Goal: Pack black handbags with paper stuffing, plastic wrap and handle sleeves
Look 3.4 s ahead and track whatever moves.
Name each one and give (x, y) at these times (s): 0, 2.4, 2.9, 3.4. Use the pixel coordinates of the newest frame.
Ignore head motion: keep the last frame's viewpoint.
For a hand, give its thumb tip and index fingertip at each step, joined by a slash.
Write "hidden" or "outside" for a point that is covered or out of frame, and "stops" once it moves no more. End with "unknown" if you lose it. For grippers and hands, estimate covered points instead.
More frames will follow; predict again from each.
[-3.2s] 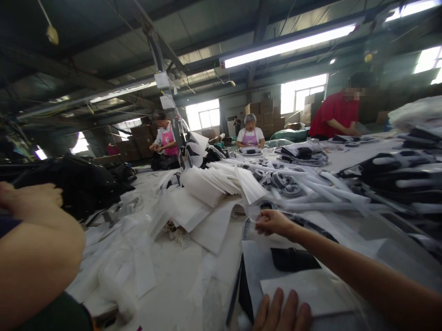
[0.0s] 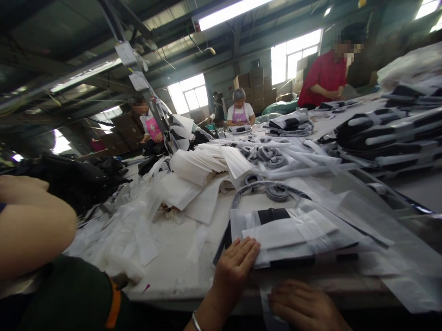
black handbag in white wrapping: (285, 237) (270, 232) stops
small white wrapping strip: (269, 303) (261, 263) (265, 266) (263, 276)
left hand: (251, 258)/(260, 246) (253, 265)/(259, 261) (254, 272)/(261, 266) (254, 273)/(262, 265)
right hand: (284, 312)/(271, 309) (277, 272)/(264, 261) unknown

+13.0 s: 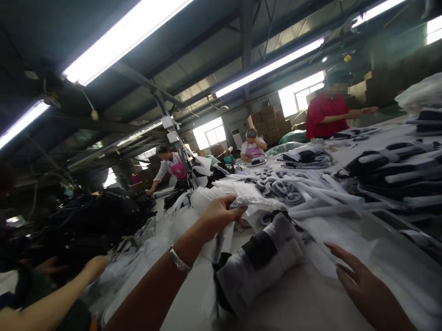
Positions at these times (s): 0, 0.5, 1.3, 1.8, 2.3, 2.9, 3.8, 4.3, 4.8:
black handbag in white wrapping: (259, 264) (259, 270) (267, 262) (251, 298) (257, 299) (264, 311) (267, 307) (269, 319) (269, 322)
coiled wrapped shoulder strap: hidden hidden (326, 217) (255, 247) (255, 229) (249, 243) (253, 231) (247, 232) (246, 234)
left hand: (246, 204)/(244, 206) (212, 227)/(216, 235) (223, 237)/(232, 233) (239, 235)/(247, 243) (248, 240)/(244, 233) (235, 221)/(235, 214) (252, 229)/(247, 224) (239, 223)/(240, 222) (240, 223)/(239, 223)
right hand: (330, 263)/(324, 244) (319, 248)/(312, 241) (347, 218)/(324, 219) (275, 237)/(258, 234) (251, 238)/(249, 249) (252, 235)/(252, 247) (247, 213)/(245, 228) (249, 226)/(243, 231) (244, 231)/(243, 233)

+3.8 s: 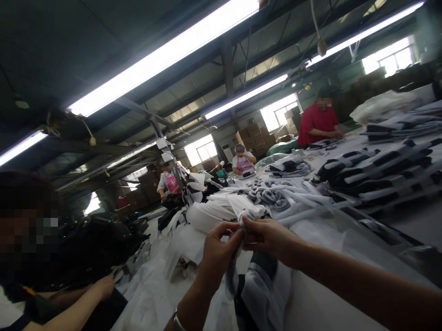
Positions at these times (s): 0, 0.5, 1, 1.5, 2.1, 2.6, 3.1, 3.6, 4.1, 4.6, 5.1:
black handbag in white wrapping: (261, 290) (262, 298) (262, 299) (262, 283) (253, 251) (235, 235) (236, 235) (238, 235) (238, 243) (238, 240) (238, 249)
coiled wrapped shoulder strap: (244, 230) (240, 231) (240, 232) (244, 227) (241, 214) (220, 218) (224, 218) (228, 219) stops
small brown cardboard strip: hidden hidden hidden hidden hidden hidden (278, 228) (278, 215) (271, 222) (263, 230) (236, 226)
left hand: (244, 229)/(240, 227) (234, 224)/(234, 225) (234, 225)/(234, 226) (239, 223)/(239, 223) (237, 216)/(241, 218) (218, 216)/(218, 222) unknown
right hand: (239, 216)/(239, 229) (241, 227)/(237, 231) (238, 231)/(237, 233) (241, 218)/(244, 230) (238, 209)/(242, 223) unknown

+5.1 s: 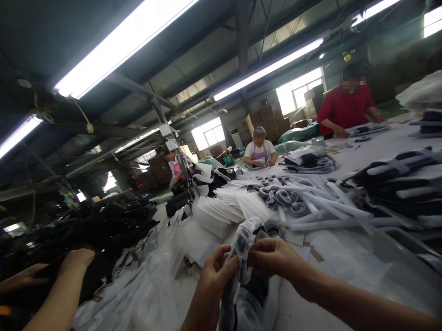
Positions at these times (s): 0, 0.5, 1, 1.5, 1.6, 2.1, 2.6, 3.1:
black handbag in white wrapping: (254, 299) (250, 304) (249, 307) (243, 309) (242, 312) (245, 313) (247, 311) (273, 260)
coiled wrapped shoulder strap: (242, 246) (245, 246) (245, 246) (243, 251) (244, 252) (246, 255) (248, 253) (248, 248)
left hand: (241, 253)/(239, 249) (247, 258)/(243, 253) (245, 262)/(234, 242) (241, 266)/(236, 252) (242, 267)/(237, 253) (238, 267)/(239, 259) (238, 260)/(240, 257) (240, 280)/(243, 256)
right hand: (244, 255)/(250, 261) (246, 250)/(243, 255) (240, 253)/(236, 264) (251, 267)/(241, 257) (246, 263)/(237, 256) (242, 264)/(236, 258) (244, 264)/(244, 272) (243, 263)/(242, 261)

